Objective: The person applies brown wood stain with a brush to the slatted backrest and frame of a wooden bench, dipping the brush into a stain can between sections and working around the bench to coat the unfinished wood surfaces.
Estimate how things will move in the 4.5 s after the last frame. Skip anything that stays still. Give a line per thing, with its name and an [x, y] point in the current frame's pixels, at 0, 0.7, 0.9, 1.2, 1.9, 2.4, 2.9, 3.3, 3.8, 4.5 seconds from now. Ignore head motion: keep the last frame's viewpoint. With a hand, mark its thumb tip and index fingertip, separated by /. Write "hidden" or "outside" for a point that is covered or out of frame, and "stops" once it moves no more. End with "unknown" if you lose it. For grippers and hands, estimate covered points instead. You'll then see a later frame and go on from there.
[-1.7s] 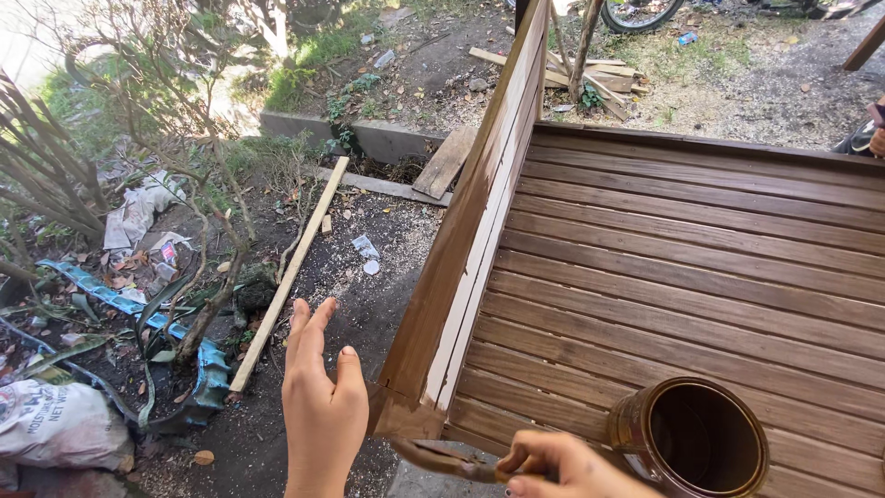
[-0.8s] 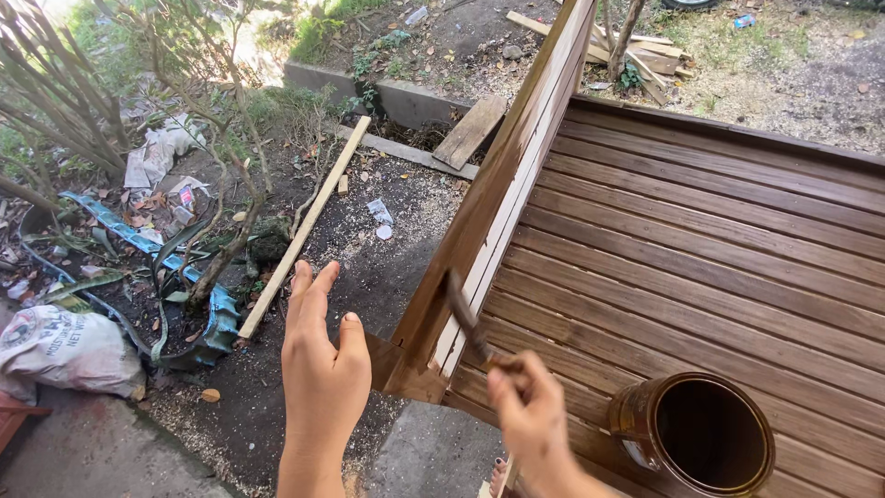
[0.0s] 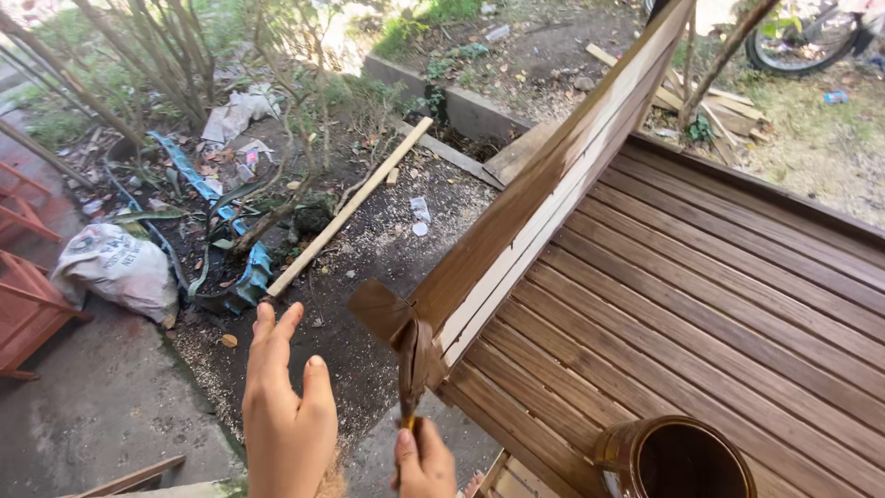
paintbrush with yellow handle: [409, 391] [368, 397] [390, 405] [482, 363] [551, 269] [580, 188] [616, 125] [558, 216] [552, 230] [548, 227]
left hand: [311, 362]/[295, 309] [289, 405]/[268, 350] [319, 384]/[301, 330] [351, 348]/[336, 296] [471, 268]/[474, 222] [517, 223]/[521, 181] [503, 235]/[506, 193] [517, 220]/[522, 179] [536, 225]/[546, 178] [544, 273]/[556, 225]
right hand: [403, 429]/[396, 425] [353, 425]/[347, 430] [377, 433]/[373, 439] [474, 385]/[463, 384] [547, 302]/[542, 304] [581, 212]/[576, 217] [610, 155]/[607, 156] [561, 245]/[559, 252] [551, 256]/[553, 248] [549, 253]/[546, 255]

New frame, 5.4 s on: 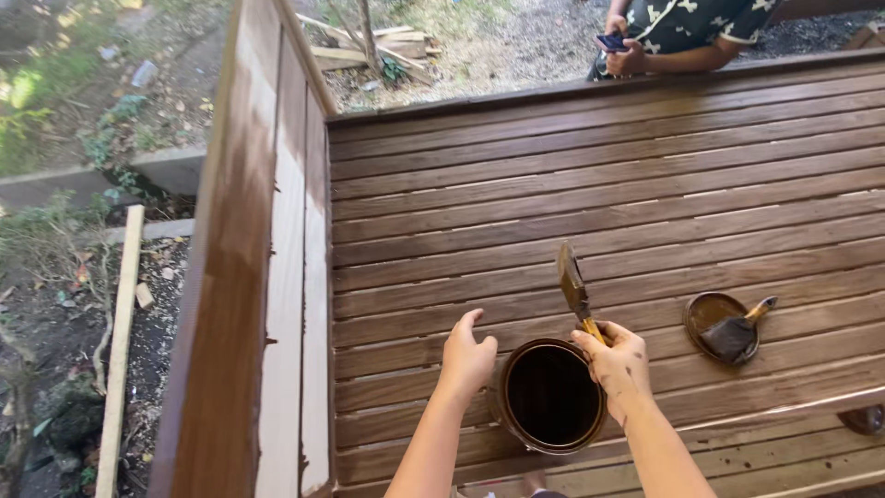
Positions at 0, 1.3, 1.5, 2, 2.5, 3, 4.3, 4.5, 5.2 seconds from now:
paintbrush with yellow handle: [578, 302] [497, 240] [485, 215] [499, 205] [488, 239] hidden [453, 227] [453, 238] [423, 232]
open can of brown wood stain: [552, 396] [466, 297] [450, 264] [450, 241] [436, 229] stops
left hand: [486, 340]/[479, 311] [413, 311]/[444, 329] [405, 276]/[425, 300] [412, 245]/[429, 275] [375, 264]/[379, 273] [386, 286]/[382, 294] [389, 280]/[387, 275] [387, 283]/[383, 279] [361, 276]/[335, 265]
right hand: [575, 333]/[579, 333] [506, 251]/[499, 257] [493, 224]/[487, 229] [504, 215]/[501, 219] [508, 247]/[519, 244] [469, 254]/[467, 255] [469, 231]/[469, 221] [465, 238]/[470, 242] [435, 240]/[434, 250]

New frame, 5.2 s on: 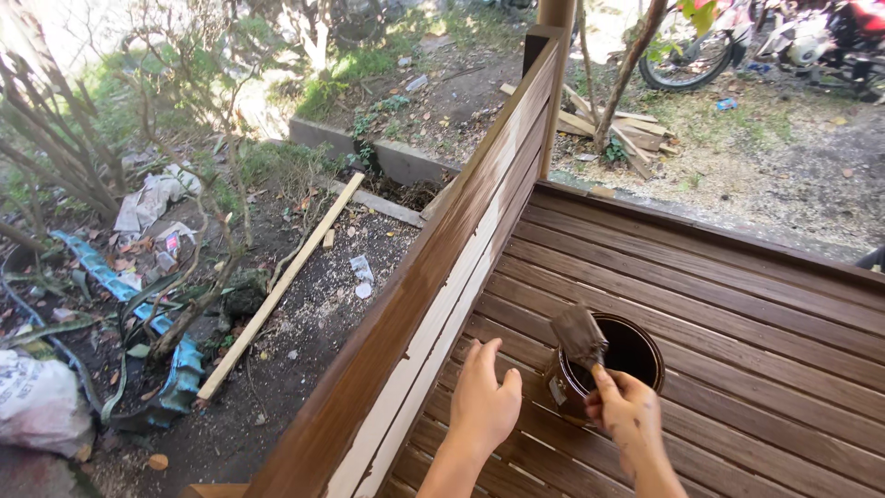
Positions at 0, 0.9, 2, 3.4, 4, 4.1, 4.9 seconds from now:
paintbrush with yellow handle: [589, 353] [485, 237] [530, 143] [506, 218] [486, 259] [464, 310] [468, 284]
left hand: [513, 370]/[494, 341] [453, 288]/[425, 241] [455, 254]/[429, 208] [436, 245]/[408, 210] [423, 235]/[396, 203] [418, 235]/[393, 208] [428, 256]/[403, 221]
right hand: [599, 370]/[591, 376] [493, 260]/[490, 258] [534, 159]/[530, 165] [519, 238]/[513, 242] [498, 277]/[495, 277] [483, 313]/[479, 313] [480, 314]/[478, 310]

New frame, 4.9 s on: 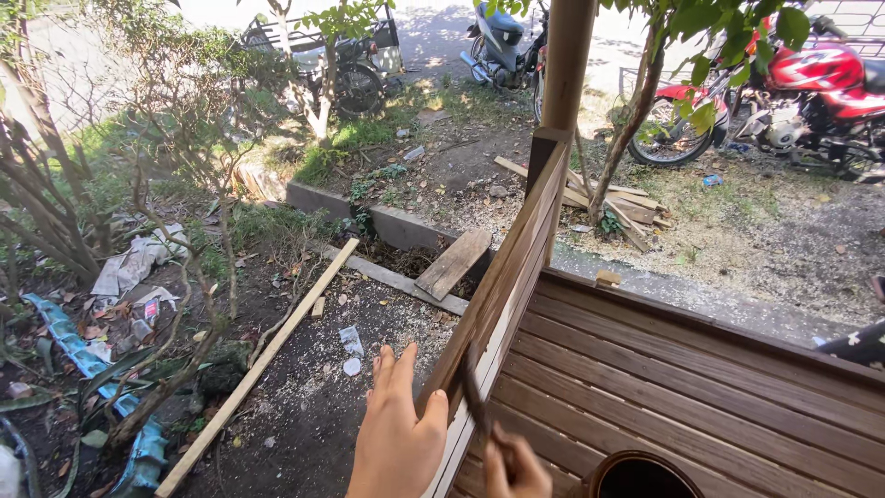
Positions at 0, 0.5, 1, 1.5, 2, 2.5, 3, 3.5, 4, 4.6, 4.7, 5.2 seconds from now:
paintbrush with yellow handle: [476, 401] [482, 386] [497, 336] [507, 322] outside [514, 325] [454, 481] outside outside [480, 435] [500, 468] outside
left hand: [435, 390]/[406, 341] [425, 395]/[393, 347] [420, 403]/[390, 356] [415, 417]/[383, 367] [407, 406]/[382, 363] [375, 446]/[353, 393] outside/[293, 490] outside outside outside outside outside
right hand: [491, 440]/[488, 433] [494, 413]/[491, 408] [507, 376]/[504, 384] [513, 345]/[508, 348] outside [520, 345]/[515, 350] outside outside outside [498, 484]/[487, 445] outside/[513, 481] outside

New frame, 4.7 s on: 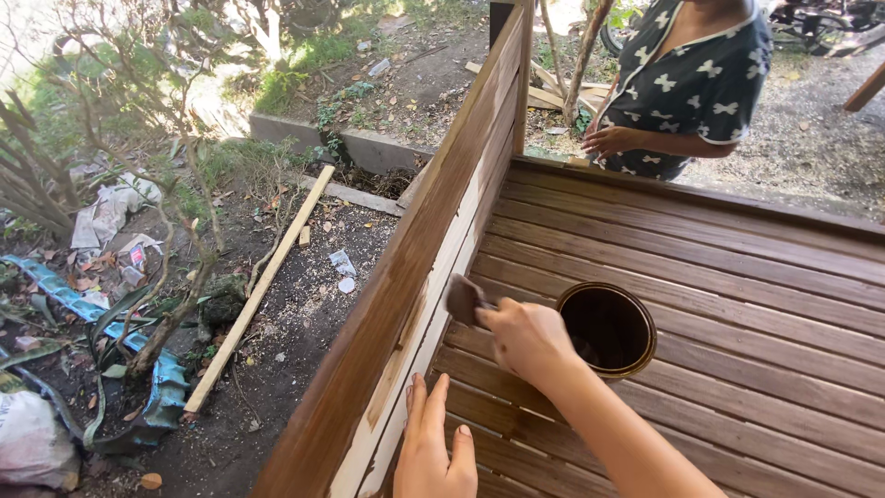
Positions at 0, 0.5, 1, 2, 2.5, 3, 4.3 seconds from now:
paintbrush with yellow handle: [473, 304] [586, 343] [589, 329] [611, 334] [416, 392] [434, 327] [378, 478]
left hand: [459, 431]/[440, 374] [510, 392]/[488, 356] [522, 411]/[500, 372] [515, 430]/[493, 394] outside/[380, 484] outside outside
right hand: [502, 338]/[485, 314] [601, 350]/[603, 346] [610, 339]/[596, 326] [629, 359]/[633, 339] [435, 426]/[433, 432] [443, 346]/[442, 370] outside/[396, 496]

